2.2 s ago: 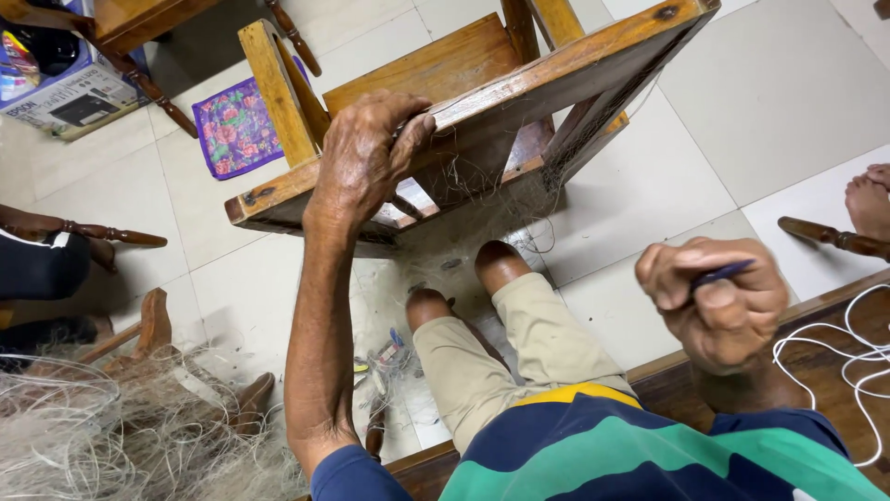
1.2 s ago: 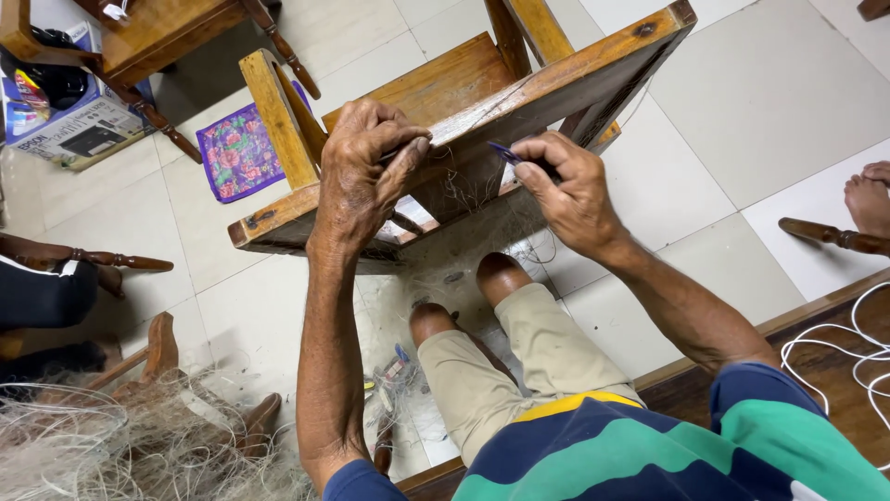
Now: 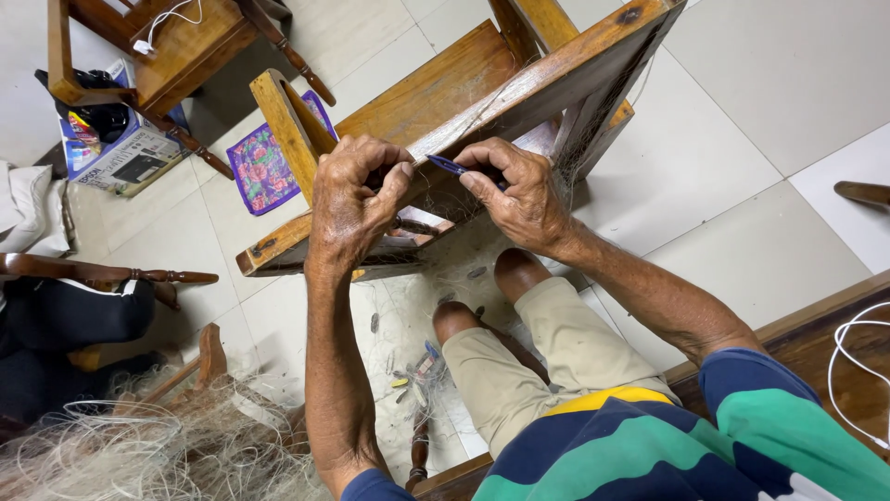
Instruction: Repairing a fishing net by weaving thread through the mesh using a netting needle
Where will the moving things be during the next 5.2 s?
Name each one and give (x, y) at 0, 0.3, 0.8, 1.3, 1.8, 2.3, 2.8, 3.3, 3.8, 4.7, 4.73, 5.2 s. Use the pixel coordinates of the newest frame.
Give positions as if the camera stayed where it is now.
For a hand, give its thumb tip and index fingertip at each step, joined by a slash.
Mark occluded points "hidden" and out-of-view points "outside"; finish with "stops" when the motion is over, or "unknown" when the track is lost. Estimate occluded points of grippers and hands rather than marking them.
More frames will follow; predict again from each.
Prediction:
blue netting needle: (462, 171) (459, 172) (493, 197) (540, 285) (649, 351) (563, 264) (483, 192) (455, 175) (454, 176) (451, 177) stops
left hand: (409, 165)/(410, 168) (409, 165)/(411, 169) (409, 169)/(412, 169) (421, 167)/(424, 165) (409, 153)/(414, 156) (403, 158)/(410, 152) (405, 161)/(409, 156) (410, 166)/(413, 161) (410, 169)/(417, 162) (410, 172)/(413, 171) (411, 173)/(414, 171) (414, 186)/(416, 184)
right hand: (462, 168)/(458, 159) (462, 170)/(458, 160) (496, 196)/(488, 186) (537, 286)/(523, 277) (637, 353)/(631, 348) (558, 269)/(550, 267) (485, 198)/(479, 190) (456, 176)/(451, 168) (452, 176)/(447, 170) (450, 178)/(449, 174) (451, 177)/(450, 173) (447, 179)/(457, 168)

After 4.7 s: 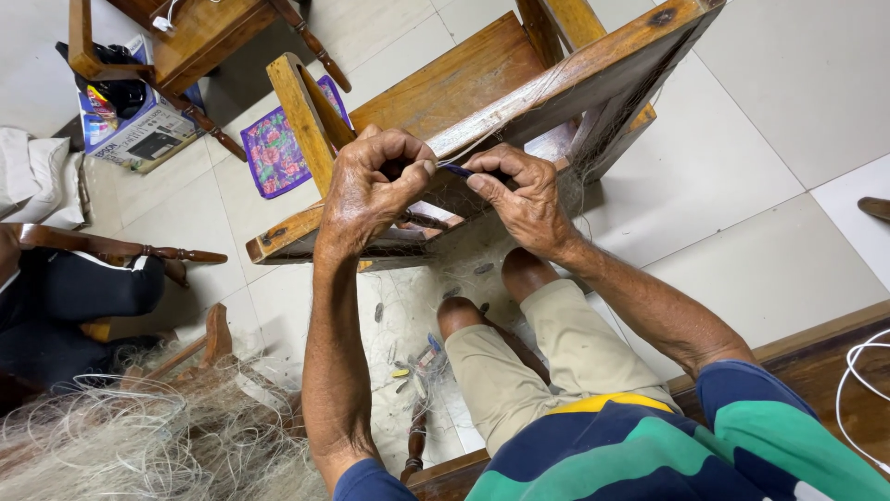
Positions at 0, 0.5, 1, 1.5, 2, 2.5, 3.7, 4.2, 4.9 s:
blue netting needle: (470, 173) (464, 171) (453, 155) (535, 171) (557, 251) (541, 354) (644, 284) (724, 240) (646, 206)
fine nylon fishing net: (469, 207) (470, 211) (456, 225) (466, 229) (463, 226) (462, 224) (464, 220) (468, 219) (480, 212)
left hand: (430, 167)/(433, 165) (432, 180)/(435, 179) (434, 184)/(434, 182) (426, 189)/(428, 191) (419, 183)/(421, 183) (403, 170)/(401, 169) (450, 227)/(436, 210) (462, 228)/(444, 211) (436, 209)/(441, 220)
right hand: (469, 173)/(469, 169) (466, 175)/(476, 164) (453, 169)/(450, 140) (551, 170)/(546, 159) (558, 252)/(547, 243) (534, 359)/(524, 349) (636, 288)/(626, 275) (717, 233)/(713, 222) (639, 208)/(633, 201)

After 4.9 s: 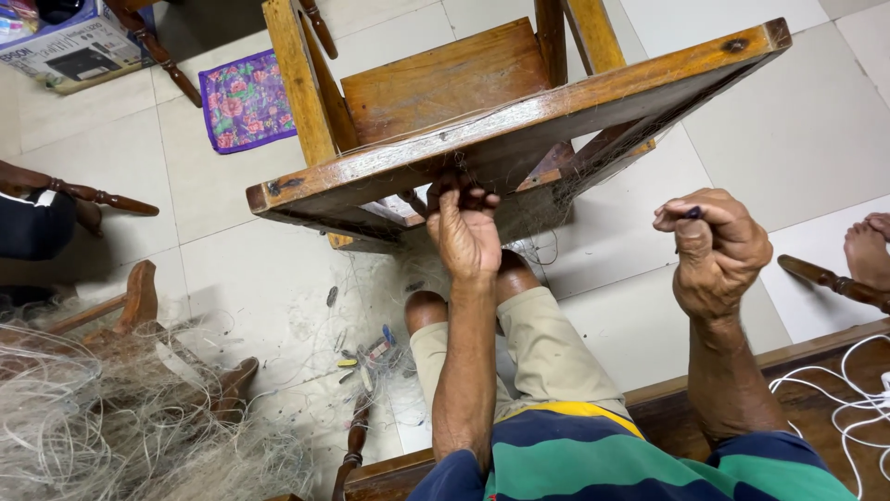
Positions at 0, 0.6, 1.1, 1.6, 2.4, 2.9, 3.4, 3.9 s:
blue netting needle: (693, 214) (676, 192) (665, 199) (583, 197) (532, 178) (544, 186) (537, 183) (528, 192)
fine nylon fishing net: (498, 199) (491, 198) (487, 200) (488, 203) (484, 208) stops
left hand: (452, 188)/(456, 200) (450, 225)/(451, 229) (453, 235)/(451, 239) (469, 242)/(454, 231) (477, 260)/(429, 237) (463, 259)/(426, 235) stops
right hand: (686, 215)/(677, 209) (675, 196)/(658, 187) (667, 204)/(652, 193) (573, 195)/(551, 181) (497, 182)/(497, 183) (511, 178)/(512, 182) (501, 187)/(503, 167) (500, 194)/(488, 171)

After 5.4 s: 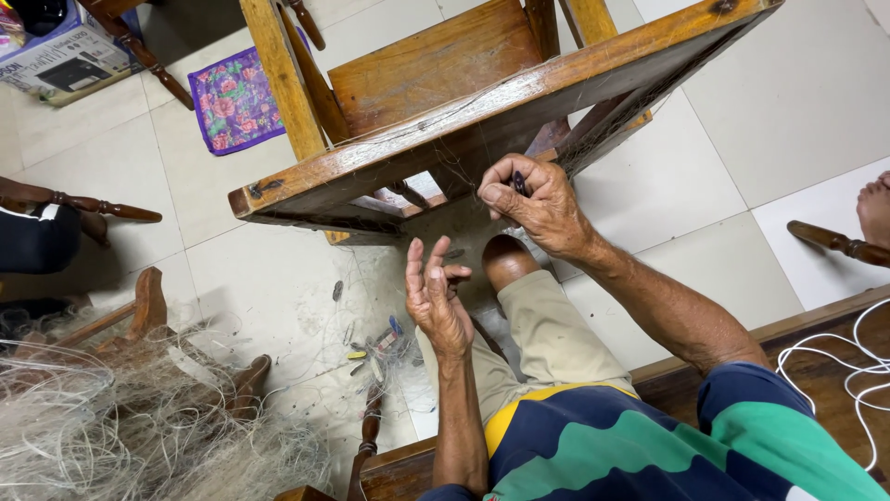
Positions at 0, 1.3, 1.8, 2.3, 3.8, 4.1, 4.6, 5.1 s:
blue netting needle: (519, 184) (531, 180) (528, 192) (556, 199) (552, 177) (555, 183) (559, 177) (562, 183)
left hand: (436, 269)/(413, 243) (459, 192)/(463, 185) (458, 189)/(467, 183) (457, 186)/(463, 182) (448, 176)/(452, 176) (458, 182)/(461, 179) (459, 188)/(460, 188) (456, 185)/(454, 179)
right hand: (483, 184)/(481, 190) (496, 180)/(490, 168) (483, 215)/(490, 167) (513, 192)/(513, 165) (511, 187)/(520, 190) (513, 188)/(521, 194) (529, 192)/(535, 196) (539, 203)/(547, 206)

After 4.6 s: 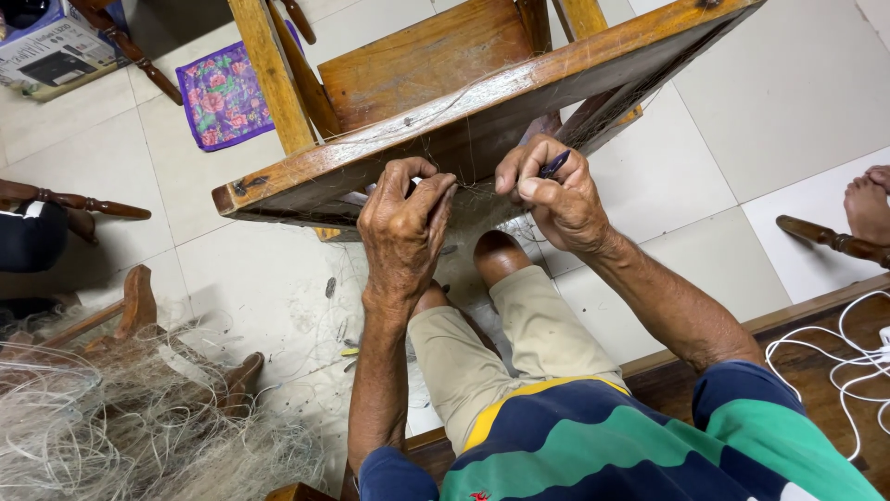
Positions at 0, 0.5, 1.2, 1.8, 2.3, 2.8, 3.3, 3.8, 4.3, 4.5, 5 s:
blue netting needle: (551, 168) (554, 175) (559, 171) (555, 182) (556, 187) (545, 196) (540, 221) (496, 213) (488, 206) (498, 232) (436, 213)
fine nylon fishing net: (476, 189) (471, 186) (478, 178) (482, 182) (485, 181) (480, 184) (483, 181) (483, 183) (490, 174) (491, 182) (491, 185)
left hand: (450, 180)/(451, 180) (447, 177)/(445, 171) (455, 180)/(445, 156) (441, 211)/(422, 189) (504, 214)/(496, 193) (519, 219)/(511, 199) (541, 227)/(539, 212) (467, 223)/(465, 205) (460, 203)/(462, 187) (474, 220)/(471, 212) (381, 232)/(384, 216)
right hand: (521, 184)/(527, 188) (531, 195)/(539, 199) (530, 184)/(534, 190) (518, 193)/(520, 201) (514, 200)/(519, 202) (510, 204)/(515, 209) (506, 218)/(516, 216) (506, 215)/(512, 214) (509, 209)/(511, 207) stops

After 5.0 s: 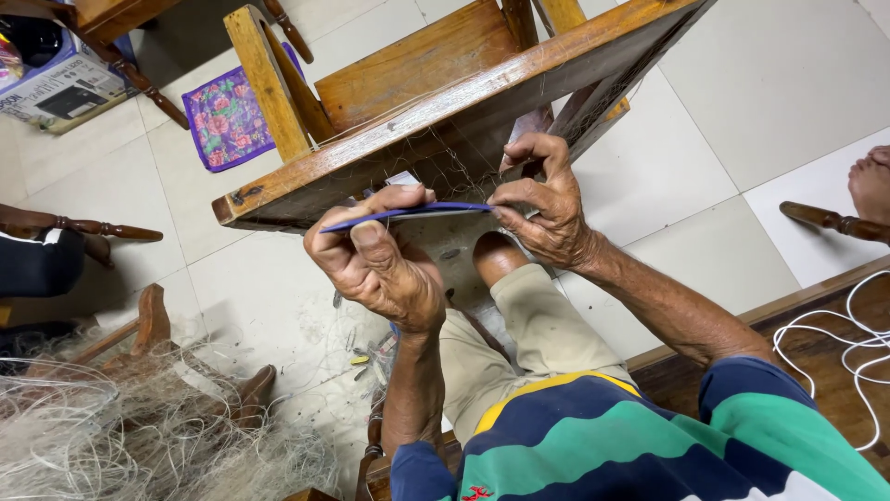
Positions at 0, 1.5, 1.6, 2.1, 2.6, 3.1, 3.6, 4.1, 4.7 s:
blue netting needle: (410, 210) (461, 187) (463, 186) (480, 164) (494, 185) (523, 191) (540, 207) (536, 227) (538, 225)
left hand: (357, 230)/(362, 215) (447, 209)/(441, 194) (448, 204)/(442, 193) (475, 174)/(465, 169) (470, 216)/(457, 218) (488, 220)/(477, 217) (466, 223)/(478, 209) (481, 223)/(495, 205) (485, 244)/(475, 224)
right hand: (494, 205)/(493, 199) (492, 214)/(505, 188) (494, 214)/(509, 195) (500, 213)/(515, 188) (487, 222)/(490, 200) (497, 210)/(498, 190) (503, 226)/(508, 216) (505, 237)/(507, 234) (505, 237)/(509, 231)

